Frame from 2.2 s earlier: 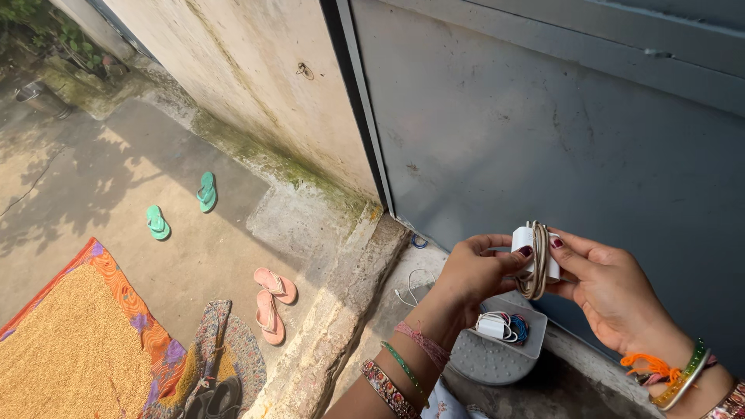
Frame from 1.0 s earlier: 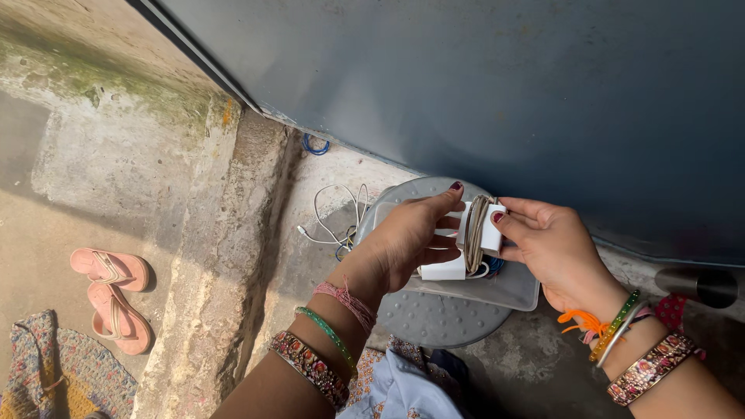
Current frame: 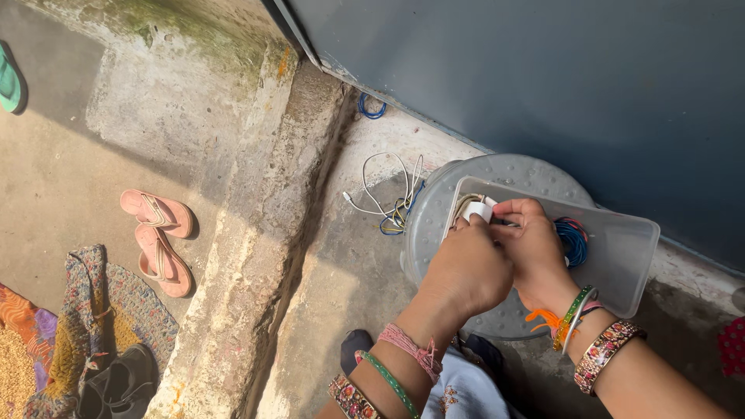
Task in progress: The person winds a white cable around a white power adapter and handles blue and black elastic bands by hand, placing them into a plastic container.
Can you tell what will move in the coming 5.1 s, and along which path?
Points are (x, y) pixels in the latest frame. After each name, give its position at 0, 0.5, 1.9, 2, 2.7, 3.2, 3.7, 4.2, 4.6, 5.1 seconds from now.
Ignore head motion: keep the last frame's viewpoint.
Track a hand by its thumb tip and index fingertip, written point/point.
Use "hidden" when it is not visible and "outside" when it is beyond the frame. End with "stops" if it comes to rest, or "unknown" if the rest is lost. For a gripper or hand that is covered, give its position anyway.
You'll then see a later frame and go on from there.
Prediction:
white power adapter wrapped in beige cable: (475, 211) (474, 204) (469, 244) stops
white USB cable: (387, 190) (387, 190) (387, 190) (387, 190) (387, 190) (387, 190) (387, 190) (382, 199) (362, 195) (330, 179)
left hand: (493, 252)/(475, 230) (500, 246)/(500, 239) (103, 211)/(128, 183) (57, 205)/(85, 174) (214, 187)/(218, 183) (343, 225)/(347, 219) (365, 219)/(361, 211) (370, 215)/(368, 214) (360, 204)/(360, 203) (283, 193)/(271, 184)
right hand: (487, 224)/(497, 208) (486, 242)/(492, 212) (218, 182)/(231, 122) (162, 172)/(178, 124) (306, 165)/(306, 163) (374, 212)/(377, 204) (384, 232)/(398, 207) (386, 228)/(389, 224) (380, 209)/(383, 205) (425, 178)/(423, 167)

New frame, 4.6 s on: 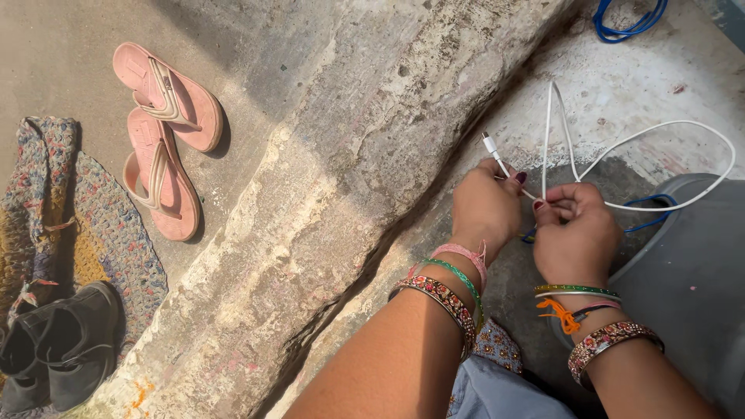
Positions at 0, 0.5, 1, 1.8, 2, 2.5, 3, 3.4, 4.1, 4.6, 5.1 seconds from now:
white USB cable: (579, 172) (607, 109) hidden hidden hidden hidden hidden hidden hidden hidden hidden
left hand: (515, 182)/(508, 179) (416, 107)/(387, 71) (579, 96)/(418, 16) unknown
right hand: (541, 202)/(553, 196) outside unknown

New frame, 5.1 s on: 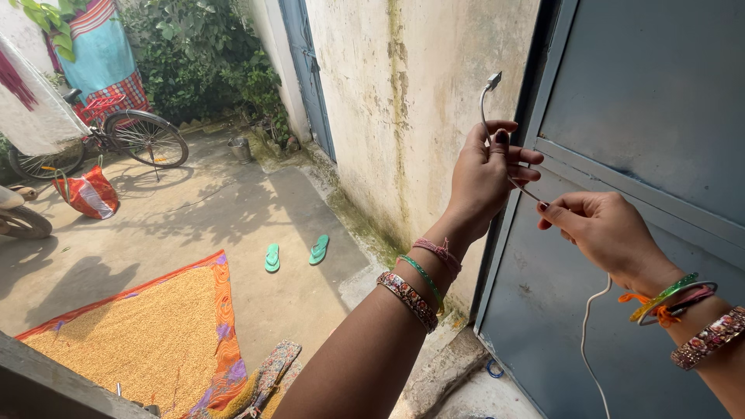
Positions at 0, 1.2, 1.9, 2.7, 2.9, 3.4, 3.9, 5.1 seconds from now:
white USB cable: (542, 204) (532, 252) (549, 246) (559, 198) (566, 183) (576, 176) (578, 244) (540, 208)
left hand: (502, 136)/(515, 130) (459, 173)/(474, 157) (430, 191)/(461, 167) (484, 212)/(517, 197) (496, 216)/(522, 199) (502, 204)/(519, 198) (497, 201)/(513, 201) (477, 185)/(492, 171)
right hand: (542, 208)/(544, 231) (552, 254)/(541, 263) (564, 241)/(571, 247) (585, 184)/(582, 192) (604, 164)/(591, 178) (614, 158)/(602, 168) (580, 238)/(595, 229) (548, 196)/(539, 206)

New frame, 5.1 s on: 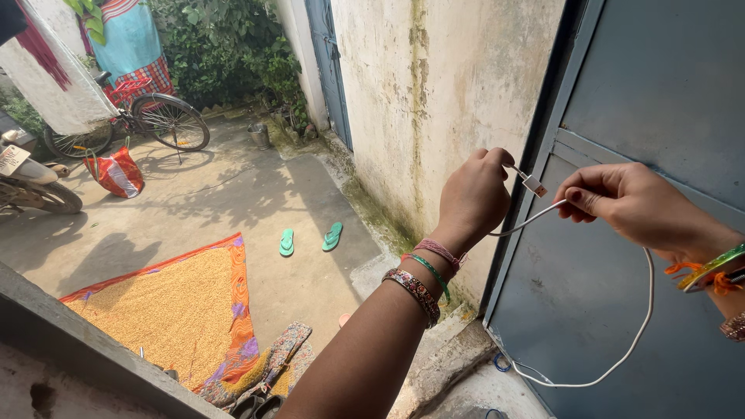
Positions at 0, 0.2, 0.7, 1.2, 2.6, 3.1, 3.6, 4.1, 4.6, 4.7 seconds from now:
white USB cable: (556, 206) (553, 240) (563, 199) (581, 183) (594, 191) (545, 212) (552, 200) (584, 194) (561, 182) (547, 182)
left hand: (492, 180)/(509, 167) (500, 182)/(510, 172) (515, 177)/(508, 178) (531, 189)/(537, 184) (586, 220)/(583, 207) (549, 184)/(544, 178) (525, 183)/(543, 179) (550, 207)/(583, 197) (554, 178)/(558, 171) (542, 177)/(542, 172)
right hand: (565, 194)/(556, 204) (557, 249)/(558, 250) (585, 204)/(568, 201) (602, 173)/(604, 170) (604, 169)/(615, 174) (542, 218)/(544, 249) (563, 208)/(563, 200) (614, 166)/(615, 164) (562, 209)/(557, 230) (552, 217)/(554, 237)

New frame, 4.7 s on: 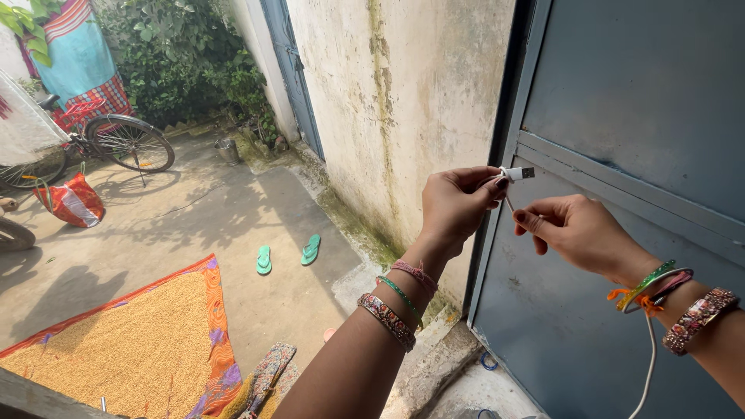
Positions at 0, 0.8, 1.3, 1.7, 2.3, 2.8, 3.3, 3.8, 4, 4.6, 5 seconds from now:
white USB cable: (508, 184) (530, 210) (550, 182) (494, 167) (491, 209) (513, 205) (516, 181) (484, 192) (488, 209) (545, 216) (534, 203)
left hand: (502, 179)/(503, 174) (525, 212)/(530, 207) (538, 188)/(544, 174) (493, 164)/(490, 155) (488, 200)/(493, 201) (500, 207)/(516, 191) (503, 184)/(510, 175) (474, 189)/(478, 183) (477, 201)/(482, 201) (520, 225)/(544, 203) (523, 208)/(529, 198)
right hand: (515, 218)/(520, 237) (538, 213)/(559, 190) (547, 165)/(535, 185) (495, 211)/(497, 243) (496, 221)/(505, 216) (523, 179)/(519, 179) (507, 208)/(495, 218) (511, 247)/(490, 230) (513, 226)/(516, 221) (550, 189)/(536, 194) (535, 215)/(525, 223)

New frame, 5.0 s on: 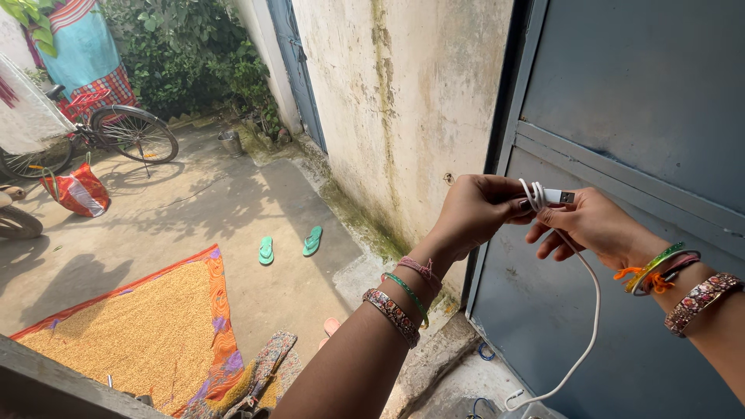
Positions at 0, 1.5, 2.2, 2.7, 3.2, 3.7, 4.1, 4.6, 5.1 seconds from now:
white USB cable: (537, 197) (533, 226) (533, 180) (494, 201) (555, 227) (544, 189) (500, 182) (527, 228) (558, 224)
left hand: (525, 201)/(531, 192) (517, 227)/(527, 219) (522, 182)/(526, 173) (483, 198)/(492, 196) (534, 228)/(548, 215) (532, 191)/(534, 182) (491, 183)/(491, 175) (512, 225)/(525, 223) (544, 226)/(550, 217)
right hand: (537, 208)/(527, 217) (547, 211)/(556, 197) (522, 220)/(506, 238) (517, 233)/(521, 227) (570, 193)/(558, 190) (534, 220)/(527, 227) (525, 244)/(509, 234) (535, 219)/(538, 214) (563, 202)/(550, 204)

